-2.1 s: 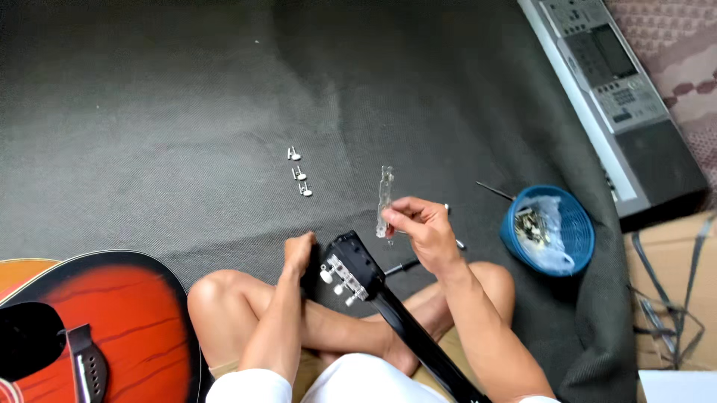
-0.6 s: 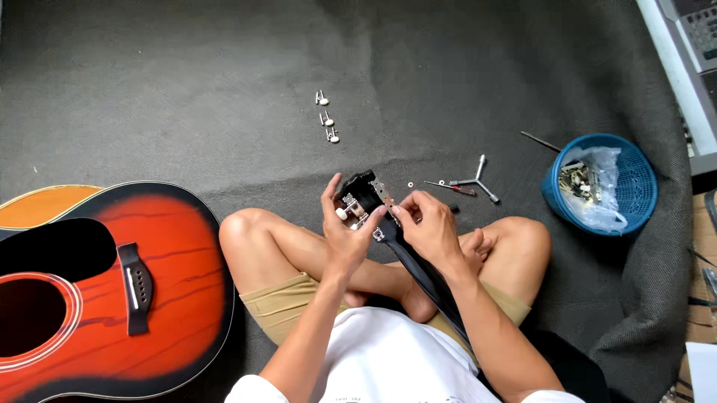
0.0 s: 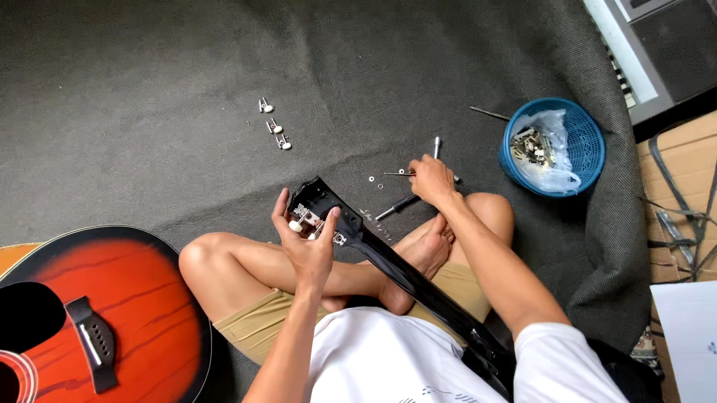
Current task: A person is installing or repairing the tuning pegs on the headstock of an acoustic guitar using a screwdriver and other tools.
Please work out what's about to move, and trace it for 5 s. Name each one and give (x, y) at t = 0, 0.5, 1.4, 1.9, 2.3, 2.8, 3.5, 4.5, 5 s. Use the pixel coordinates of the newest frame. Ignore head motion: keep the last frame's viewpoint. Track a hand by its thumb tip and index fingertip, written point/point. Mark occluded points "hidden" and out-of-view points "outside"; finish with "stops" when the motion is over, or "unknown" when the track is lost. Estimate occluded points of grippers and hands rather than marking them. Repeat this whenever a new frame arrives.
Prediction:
metal tuner mounting plate: (375, 224) (375, 224) (364, 190) (370, 198) (370, 198) (370, 198) (370, 198) (382, 204) hidden
left hand: (334, 212)/(285, 191) (253, 214)/(252, 210) (252, 128)/(248, 130) (247, 110)/(250, 114) (243, 184)/(257, 183) (263, 229)/(278, 231) (294, 230)/(289, 229) (386, 202)/(374, 207) (294, 206)/(292, 198)
right hand: (413, 178)/(411, 172) (413, 180)/(407, 170) (373, 189)/(380, 193) (398, 185)/(388, 165) (330, 195)/(290, 185) (339, 242)/(299, 233) (351, 246)/(307, 236) (451, 219)/(438, 200) (436, 216)/(422, 197)

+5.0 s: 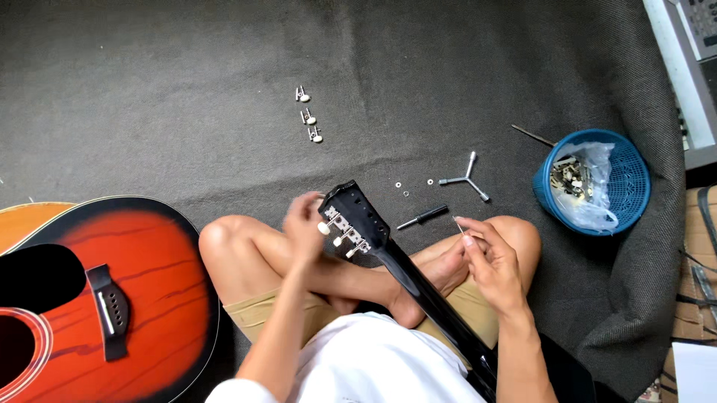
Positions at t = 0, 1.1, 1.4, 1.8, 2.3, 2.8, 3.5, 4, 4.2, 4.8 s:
left hand: (318, 201)/(317, 193) (358, 207)/(336, 179) (357, 204)/(339, 180) (365, 211)/(340, 179) (359, 204)/(340, 179) (358, 205)/(338, 180) (355, 203)/(339, 181) (351, 209)/(336, 191) (350, 203)/(346, 206) (346, 212)/(336, 193)
right hand: (466, 239)/(455, 218) (385, 219)/(361, 203) (377, 215)/(353, 200) (392, 219)/(370, 202) (380, 215)/(357, 199) (378, 213)/(357, 199) (373, 213)/(353, 201) (374, 205)/(374, 201) (368, 206)/(368, 202) (376, 233)/(358, 232)

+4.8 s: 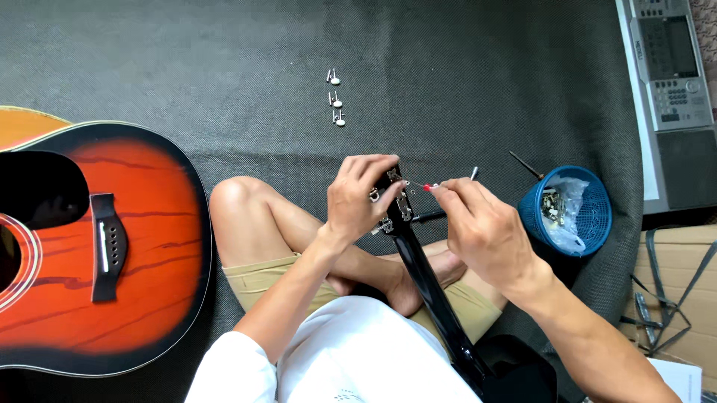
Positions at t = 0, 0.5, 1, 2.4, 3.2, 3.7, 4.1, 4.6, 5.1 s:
small red-handled screwdriver: (432, 188) (426, 198) (428, 191) (496, 223) (484, 220) (487, 228) (500, 270) (506, 295) (509, 302)
black acoustic guitar: (432, 293) (434, 296) (435, 297) (438, 274) stops
left hand: (399, 182)/(398, 161) (389, 180)/(384, 172) (391, 177)/(390, 162) (327, 127)/(325, 128) (340, 115)/(336, 108) (371, 183)/(368, 180) (414, 262)/(409, 244) (423, 283)/(419, 265) (422, 283)/(420, 266)
right hand: (452, 195)/(433, 193) (427, 207)/(432, 200) (428, 199)/(436, 181) (494, 221)/(500, 221) (482, 219)/(484, 214) (499, 231)/(497, 224) (515, 273)/(509, 269) (521, 298)/(516, 296) (519, 308)/(518, 303)

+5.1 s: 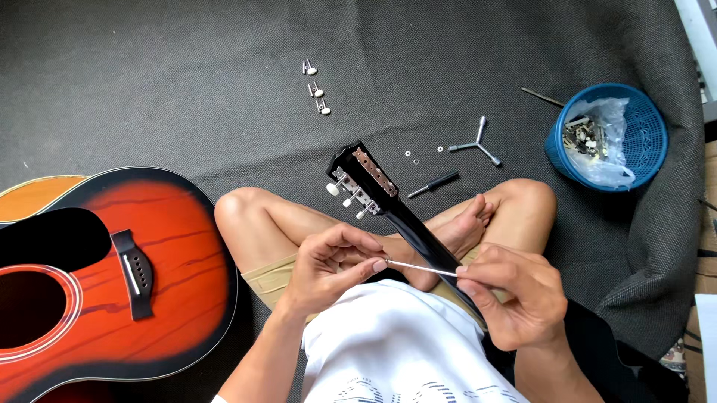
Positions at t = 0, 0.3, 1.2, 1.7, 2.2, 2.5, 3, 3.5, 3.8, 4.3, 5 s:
small red-handled screwdriver: (453, 274) (449, 270) (428, 222) (424, 216) (417, 209) (416, 208) (409, 203) (397, 207) (393, 205) (383, 198) (476, 184)
black acoustic guitar: (435, 253) (435, 253) (435, 253) (413, 235) (408, 231) (408, 232) (406, 232) (407, 231) (436, 268) stops
left hand: (379, 266)/(374, 249) (385, 241)/(384, 226) (395, 226)/(394, 235) (396, 197)/(354, 188) (397, 194)/(379, 199) (396, 192)/(379, 197) (394, 194)/(379, 197) (393, 194)/(381, 200) (392, 192)/(380, 200) (399, 195)/(384, 202) (315, 86)/(312, 87)
right hand: (462, 279)/(464, 274) (453, 279)/(453, 271) (427, 226)/(430, 222) (422, 218)/(425, 215) (413, 210)/(416, 208) (412, 208)/(413, 206) (405, 202)/(406, 199) (398, 222)/(403, 204) (393, 207)/(428, 217) (387, 205)/(420, 213) (482, 190)/(485, 195)

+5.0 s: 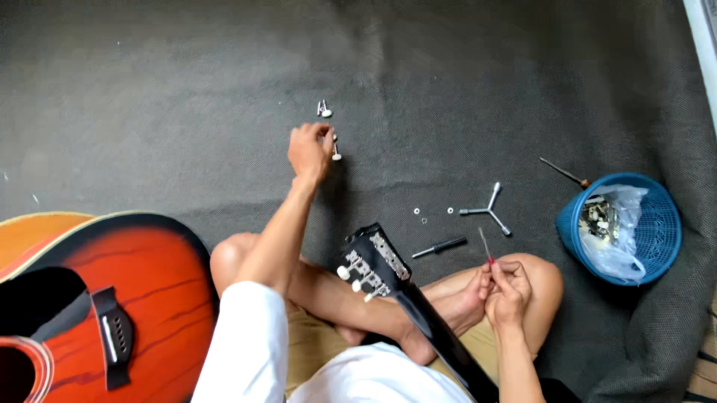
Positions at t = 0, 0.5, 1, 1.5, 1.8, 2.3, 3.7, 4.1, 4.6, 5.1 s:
small red-handled screwdriver: (490, 257) (478, 253) (481, 252) (496, 253) (466, 359) outside (419, 317) (406, 300) (396, 295) (392, 296)
left hand: (333, 132)/(329, 132) (321, 114)/(320, 115) (333, 121)/(327, 122) (267, 258)/(273, 258) (354, 340)/(365, 342) (374, 364)/(381, 366) (380, 288)/(398, 266) (365, 287)/(390, 263) (359, 288)/(387, 265) (364, 292)/(392, 265)
right hand: (496, 266)/(498, 271) (487, 260)/(488, 262) (488, 258)/(485, 255) (502, 260)/(499, 253) (484, 369)/(482, 358) outside (423, 326)/(422, 321) (412, 311)/(409, 309) (401, 310)/(398, 307) (398, 310)/(398, 307)

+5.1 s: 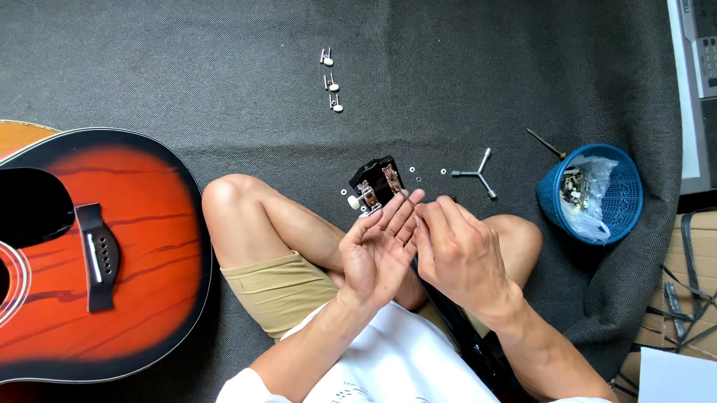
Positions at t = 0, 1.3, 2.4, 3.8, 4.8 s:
small red-handled screwdriver: (414, 206) (430, 220) (506, 234) (464, 244) (488, 291)
left hand: (378, 215)/(406, 191) (388, 220)/(406, 196) (342, 240)/(345, 252) (391, 206)/(390, 199) (395, 264)/(394, 243)
right hand: (420, 219)/(419, 217) (436, 231)/(431, 227) (509, 241)/(517, 240) (468, 255)/(459, 242) (490, 297)/(490, 288)

